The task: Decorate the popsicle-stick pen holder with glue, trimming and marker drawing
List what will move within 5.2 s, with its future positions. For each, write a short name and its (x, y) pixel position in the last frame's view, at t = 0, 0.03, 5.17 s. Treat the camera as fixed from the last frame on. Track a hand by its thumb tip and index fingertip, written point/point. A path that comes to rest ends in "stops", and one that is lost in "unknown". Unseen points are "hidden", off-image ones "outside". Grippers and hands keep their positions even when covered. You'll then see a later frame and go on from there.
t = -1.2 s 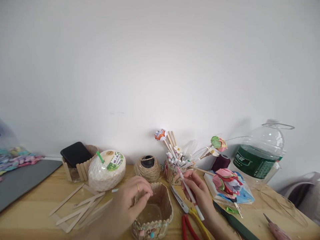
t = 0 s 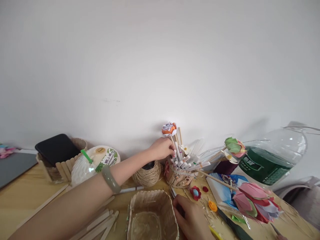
left hand: (176, 153)/(175, 154) (178, 152)/(175, 154) (192, 151)/(192, 152)

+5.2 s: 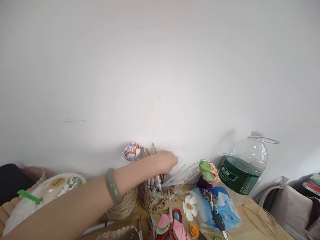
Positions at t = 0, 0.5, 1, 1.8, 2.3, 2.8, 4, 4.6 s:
white marker with teal tip: hidden hidden (171, 150) hidden hidden hidden hidden outside
decorated popsicle-stick pen holder: (119, 235) (119, 235) (119, 235) (119, 235) (119, 235) (119, 235) outside outside
left hand: (169, 166)/(170, 168) (181, 167)/(181, 162) (154, 134)/(155, 137) unknown

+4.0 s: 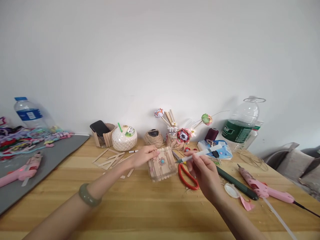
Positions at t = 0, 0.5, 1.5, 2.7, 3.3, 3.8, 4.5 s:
white marker with teal tip: (201, 153) (185, 150) (192, 159) (193, 161) stops
decorated popsicle-stick pen holder: (162, 164) (162, 172) (163, 179) stops
left hand: (161, 151)/(154, 160) (156, 148)/(153, 163) (155, 152)/(153, 170) (155, 155)/(153, 172) stops
right hand: (192, 154)/(185, 158) (169, 146)/(172, 153) (169, 151)/(177, 160) (170, 151)/(177, 160) stops

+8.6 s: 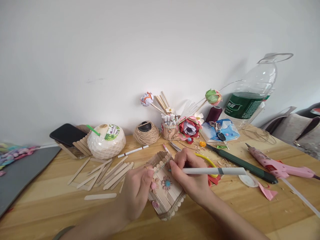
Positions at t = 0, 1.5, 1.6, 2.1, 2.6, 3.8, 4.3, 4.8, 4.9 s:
white marker with teal tip: (208, 171) (213, 161) (211, 165) (209, 163) (203, 168) (184, 162) (186, 170) stops
decorated popsicle-stick pen holder: (166, 186) (166, 184) (165, 184) (163, 183) (152, 173) (148, 180) (137, 173) (156, 191) (156, 191)
left hand: (150, 167)/(151, 190) (147, 162)/(149, 185) (146, 161)/(148, 185) (144, 158)/(144, 181) (130, 150)/(132, 173) (119, 144)/(129, 168) unknown
right hand: (170, 160)/(183, 171) (180, 148)/(189, 159) (176, 152)/(186, 159) (177, 151)/(188, 162) (174, 148)/(179, 159) (168, 150)/(160, 151) (162, 169)/(161, 164) (156, 170)/(161, 167) (156, 171)/(161, 168)

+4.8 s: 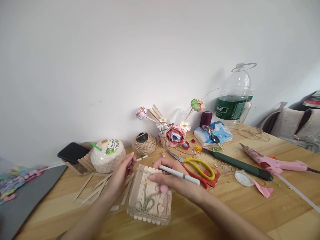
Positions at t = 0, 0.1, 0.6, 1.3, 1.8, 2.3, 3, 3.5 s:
white marker with teal tip: (178, 174) (178, 174) (178, 175) (189, 177) (187, 162) (195, 177) (189, 189) (190, 191)
decorated popsicle-stick pen holder: (150, 195) (151, 196) (152, 197) (150, 189) (157, 194) (157, 194) (155, 197) (154, 197)
left hand: (135, 153)/(137, 160) (134, 153)/(134, 162) (142, 160)/(144, 168) (141, 161)/(134, 175) (142, 171)/(136, 188) (140, 171)/(134, 189) (141, 172)/(133, 191) (141, 172)/(133, 192)
right hand: (149, 176)/(155, 173) (149, 177)/(155, 174) (149, 178)/(154, 175) (164, 158)/(160, 156) (161, 161)/(168, 166) (162, 168)/(175, 177) (155, 176)/(168, 188) (154, 178)/(167, 189)

